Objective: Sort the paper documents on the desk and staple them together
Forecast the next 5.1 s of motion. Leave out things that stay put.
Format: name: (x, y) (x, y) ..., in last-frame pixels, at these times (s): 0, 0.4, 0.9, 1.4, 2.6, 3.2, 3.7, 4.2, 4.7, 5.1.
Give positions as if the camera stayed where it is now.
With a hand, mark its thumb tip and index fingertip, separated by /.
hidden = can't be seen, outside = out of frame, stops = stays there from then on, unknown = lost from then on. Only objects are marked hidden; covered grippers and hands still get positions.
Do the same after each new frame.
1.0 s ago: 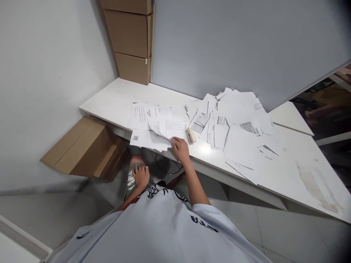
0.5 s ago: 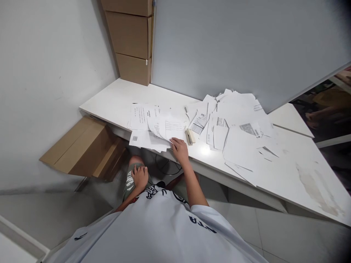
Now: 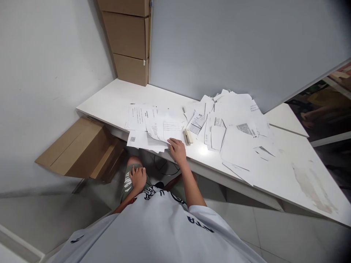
set of white sheets with a blank back: (163, 132) (163, 133) (163, 134) (163, 135) (212, 144) (206, 155) (191, 157) (191, 150) (194, 150) (196, 150)
left hand: (143, 169)/(143, 170) (143, 170)/(142, 170) (143, 169)/(142, 170) (143, 169)/(143, 170) (186, 149)/(186, 144) (190, 150)/(187, 150) (180, 151)/(171, 141) (179, 145)/(171, 135) (181, 145)/(175, 130) (196, 148)/(200, 139)
right hand: (170, 145)/(167, 140) (170, 145)/(166, 141) (170, 145)/(166, 141) (170, 146)/(166, 141) (216, 155)/(219, 151) (225, 163)/(222, 163) (213, 159)/(210, 152) (211, 152)/(211, 145) stops

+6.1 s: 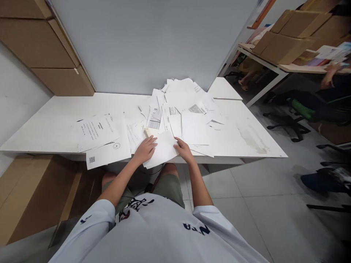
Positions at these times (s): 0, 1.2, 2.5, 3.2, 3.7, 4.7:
set of white sheets with a blank back: (161, 149) (162, 149) (162, 149) (162, 147) (195, 130) (186, 120)
set of sheets with a bold heading and text lines: (94, 130) (94, 130) (94, 130) (94, 130) (95, 132) (96, 137)
left hand: (154, 148)/(159, 146) (154, 148)/(158, 146) (155, 150)/(158, 147) (149, 144)/(157, 138) (144, 146)/(148, 135) (112, 205)/(119, 200)
right hand: (175, 145)/(173, 138) (175, 145)/(173, 138) (175, 145)/(173, 138) (176, 144)/(177, 137) (207, 142)/(210, 135) (106, 147)/(107, 135)

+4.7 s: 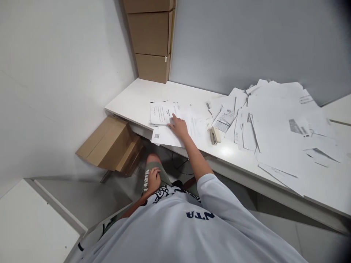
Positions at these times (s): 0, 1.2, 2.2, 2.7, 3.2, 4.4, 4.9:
set of sheets with a bold heading and text lines: (165, 113) (168, 113) (165, 110) (171, 138) (193, 162) (253, 141) (252, 133)
left hand: (157, 173)/(162, 173) (157, 172)/(163, 171) (160, 169)/(164, 170) (157, 159)/(162, 160) (168, 153)/(178, 153) (213, 130)/(208, 119) (210, 134)/(207, 126)
right hand: (168, 124)/(172, 114) (171, 123)/(172, 118) (172, 123)/(170, 119) (189, 154)/(181, 147) (206, 172)/(197, 165) (256, 152)/(257, 150) (251, 148)/(252, 148)

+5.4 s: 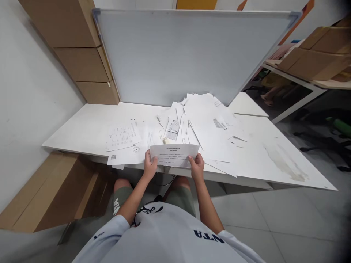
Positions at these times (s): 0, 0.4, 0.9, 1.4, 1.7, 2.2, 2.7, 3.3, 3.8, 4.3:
set of sheets with a bold heading and text lines: (174, 155) (172, 167) (174, 159) (177, 156) (175, 156) (177, 157) (177, 158) (211, 147) (204, 123) (204, 123)
left hand: (156, 154)/(153, 148) (152, 164)/(143, 153) (177, 140)/(178, 137) (175, 145)/(177, 139) (176, 144)/(178, 140) (175, 146)/(177, 142) (176, 146)/(178, 140) (123, 212)/(123, 203) (131, 204)/(129, 197) (125, 212)/(126, 203)
right hand: (189, 154)/(190, 153) (189, 165)/(191, 157) (187, 154)/(188, 146) (189, 153)/(190, 146) (189, 153)/(189, 146) (189, 156)/(190, 149) (189, 156)/(190, 149) (221, 155)/(229, 151) (151, 140)/(160, 131) (127, 149)/(128, 151)

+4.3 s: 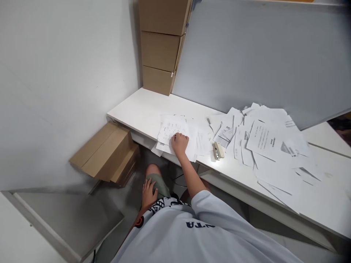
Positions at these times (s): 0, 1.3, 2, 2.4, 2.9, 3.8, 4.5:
set of sheets with a densely printed form: (173, 130) (181, 133) (177, 127) (177, 147) (173, 154) (185, 151) (204, 152)
left hand: (155, 189)/(155, 182) (154, 190)/(154, 183) (167, 172)/(167, 167) (176, 154)/(170, 146) (174, 162)/(170, 154) (185, 160)/(178, 149) (191, 152)/(185, 148)
right hand: (175, 136)/(174, 138) (167, 141)/(166, 138) (174, 137)/(169, 136) (189, 168)/(180, 164) (203, 179)/(199, 175) (209, 163)/(200, 160) (233, 163)/(229, 156)

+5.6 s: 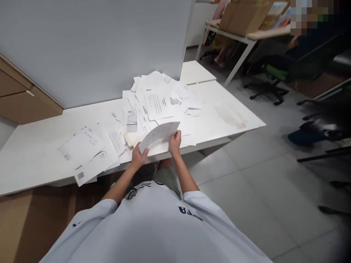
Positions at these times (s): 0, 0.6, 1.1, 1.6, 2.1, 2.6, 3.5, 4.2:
set of sheets with a densely printed form: (159, 134) (144, 172) (142, 159) (149, 153) (154, 155) (153, 152) hidden (163, 134)
set of white sheets with sparse print: (85, 144) (85, 144) (85, 144) (85, 144) (85, 144) (85, 144) (85, 144) (86, 152)
cream stapler: (130, 140) (130, 140) (130, 140) (129, 141) (142, 139) (143, 142) (146, 146) (146, 146)
left hand: (149, 150)/(143, 142) (132, 177)/(131, 174) (126, 177)/(121, 173) (139, 145)/(134, 137) (150, 145)/(148, 135) (151, 140)/(153, 130) (116, 196)/(116, 190) (113, 201)/(114, 195)
right hand: (171, 136)/(172, 134) (163, 169)/(163, 166) (157, 147)/(158, 141) (163, 143)/(164, 138) (169, 154)/(169, 149) (166, 153)/(166, 147) unknown

